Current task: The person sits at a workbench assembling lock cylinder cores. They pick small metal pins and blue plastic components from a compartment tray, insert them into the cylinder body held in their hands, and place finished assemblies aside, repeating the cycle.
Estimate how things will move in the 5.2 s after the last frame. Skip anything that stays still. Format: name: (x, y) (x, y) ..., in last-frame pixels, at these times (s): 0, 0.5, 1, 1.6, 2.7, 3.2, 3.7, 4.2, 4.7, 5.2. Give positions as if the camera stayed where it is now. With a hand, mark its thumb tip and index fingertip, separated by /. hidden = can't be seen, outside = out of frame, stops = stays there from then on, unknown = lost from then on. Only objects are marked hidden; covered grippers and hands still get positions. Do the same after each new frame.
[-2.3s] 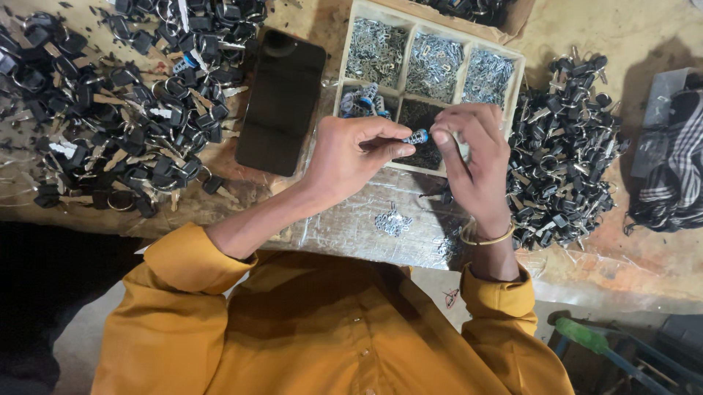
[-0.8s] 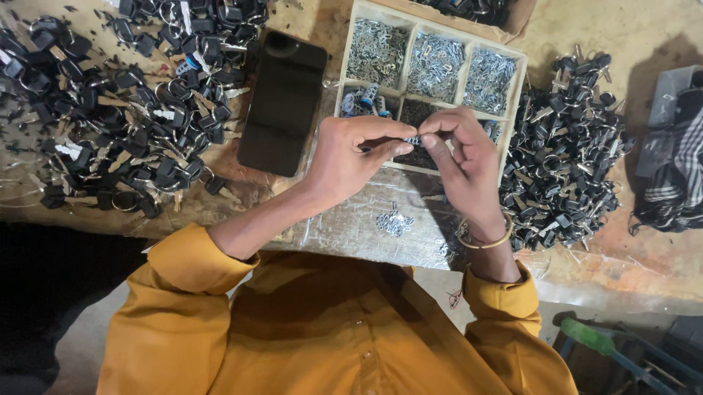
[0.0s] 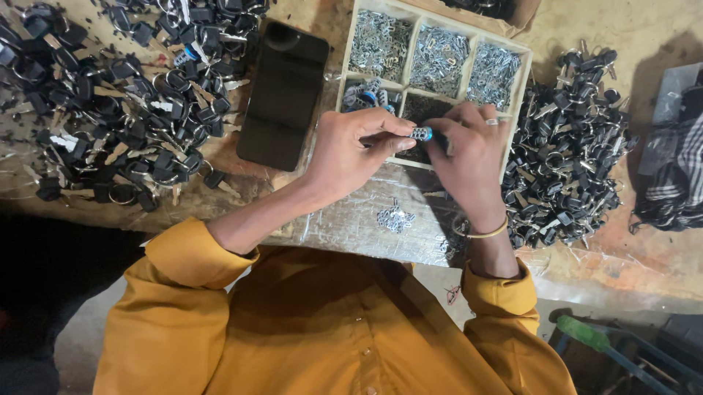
silver lock cylinder core with blue end: (421, 134) (420, 134) (417, 134) (420, 135) (423, 133) (426, 133) (424, 131) (425, 131) (423, 137) (380, 203)
left hand: (408, 142)/(409, 130) (408, 142)/(407, 130) (408, 142)/(408, 132) (407, 146)/(408, 135) (410, 140)/(414, 129) (412, 141)/(416, 130) (414, 139)/(415, 128) (415, 141)/(416, 128) (409, 143)/(411, 134) (366, 212)/(366, 200)
right hand: (433, 136)/(430, 124) (437, 123)/(439, 118) (427, 139)/(431, 124) (432, 139)/(436, 127) (680, 85)/(702, 52) unknown

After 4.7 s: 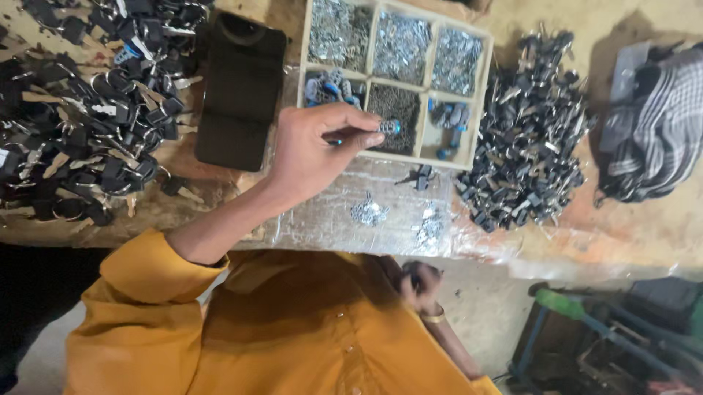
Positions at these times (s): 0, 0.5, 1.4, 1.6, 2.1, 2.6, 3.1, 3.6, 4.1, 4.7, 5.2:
silver lock cylinder core with blue end: (389, 127) (349, 198) (343, 246) (343, 244) (348, 242) (350, 240) (339, 238) (310, 238) (352, 245) (355, 249) (349, 246)
left hand: (375, 135)/(377, 125) (336, 208)/(334, 195) (335, 257)/(332, 243) (337, 255)/(334, 243) (339, 255)/(335, 241) (342, 254)/(338, 241) (332, 253)/(328, 239) (301, 251)/(297, 240) (346, 258)/(342, 243) (347, 264)/(346, 254) (339, 259)/(337, 247)
right hand: (400, 262)/(404, 264) (398, 275)/(404, 268) (381, 262)/(380, 256) (370, 260)/(378, 255) (360, 247)/(376, 238) (365, 245)/(387, 225) (357, 237)/(347, 223) (339, 253)/(340, 227) (368, 256)/(374, 251) (364, 258)/(369, 252) (381, 268)/(382, 262)

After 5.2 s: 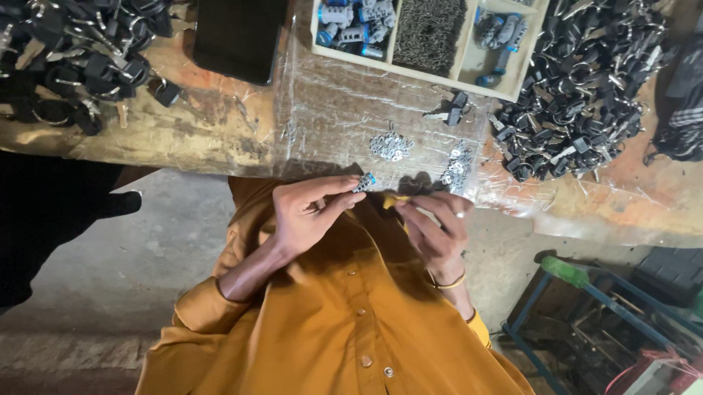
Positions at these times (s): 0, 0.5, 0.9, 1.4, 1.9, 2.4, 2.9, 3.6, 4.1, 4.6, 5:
right hand: (397, 208)/(399, 202) (378, 188)/(391, 181) (372, 194)/(379, 187) (373, 195)/(372, 181) (398, 184)/(406, 176) (389, 195)/(396, 182) (383, 192)/(385, 186) (434, 178)/(456, 158) (411, 198)/(438, 170) (404, 205)/(423, 175) (395, 203)/(401, 197)

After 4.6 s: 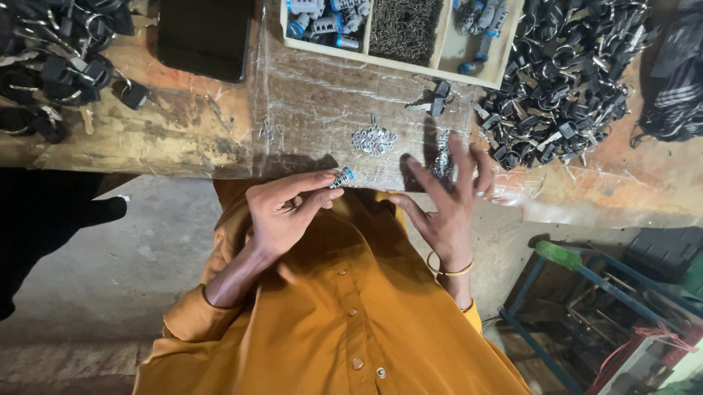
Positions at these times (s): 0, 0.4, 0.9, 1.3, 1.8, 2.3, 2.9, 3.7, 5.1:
silver lock cylinder core with blue end: (342, 178) (342, 174) (346, 170) (302, 164) (303, 161) (332, 164) (345, 178) (339, 184) hidden
pair of black-headed keys on a ring: (436, 99) (436, 99) (436, 99) (436, 99) (436, 99) (436, 99) (436, 99) (452, 166) hidden
left hand: (326, 189)/(329, 178) (329, 185)/(330, 173) (337, 184)/(334, 169) (293, 179)/(289, 164) (293, 176)/(289, 163) (323, 179)/(320, 163) (332, 195)/(331, 184) (329, 187)/(335, 172) (342, 214)/(319, 206)
right hand: (391, 199)/(410, 167) (382, 197)/(388, 191) (353, 180)/(371, 163) (324, 164)/(315, 141) (343, 181)/(343, 175) (357, 173)/(364, 162) (350, 189)/(360, 155) (459, 161)/(466, 151) outside

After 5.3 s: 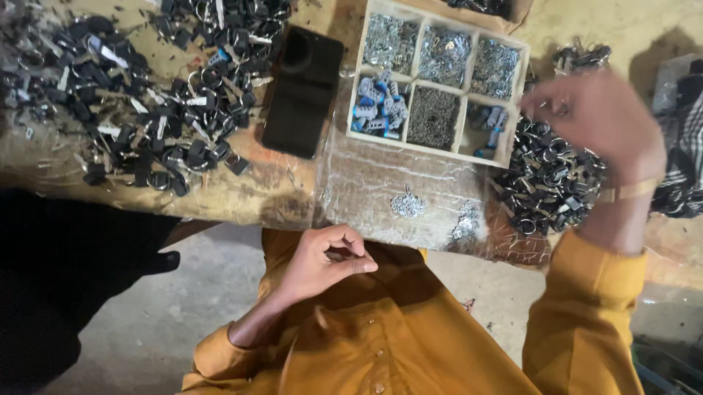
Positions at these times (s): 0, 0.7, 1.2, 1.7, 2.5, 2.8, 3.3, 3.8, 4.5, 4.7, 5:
silver lock cylinder core with blue end: hidden hidden hidden (459, 110) (426, 120) (424, 125) (423, 126) (423, 127) (429, 125) (424, 128) (423, 133)
pair of black-headed keys on a ring: hidden (585, 186) (481, 190) (489, 178) (464, 172) stops
left hand: (371, 263)/(357, 254) (443, 174)/(435, 163) (471, 124)/(477, 123) (452, 118)/(464, 104) (422, 132)/(423, 114) (424, 136)/(421, 118) (424, 136)/(421, 119) (422, 136)/(422, 120) (424, 137)/(423, 121) stops
right hand: (538, 114)/(526, 105) (569, 184)/(571, 188) (477, 200)/(493, 202) (469, 178)/(473, 167) (449, 111)/(452, 109) (438, 121)/(437, 119) (434, 126)/(436, 117) (434, 132)/(434, 122) (447, 119)/(456, 114) (438, 124)/(438, 121) (428, 128)/(426, 125)

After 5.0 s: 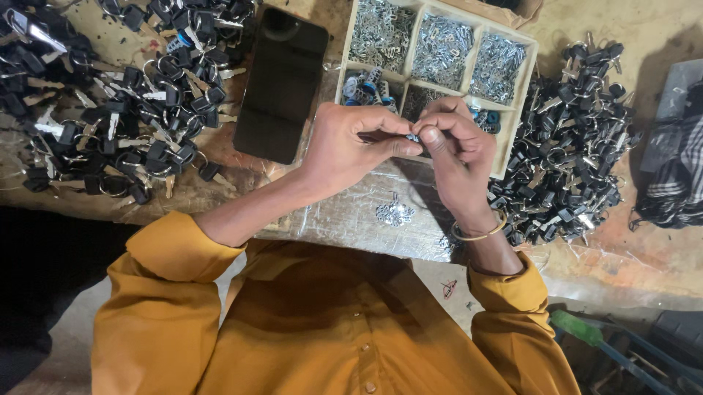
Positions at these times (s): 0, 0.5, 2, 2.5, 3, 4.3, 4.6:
right hand: (418, 131)/(416, 128) (433, 130)/(434, 117) (422, 138)/(421, 125) (427, 136)/(429, 123) (426, 139)/(426, 127) stops

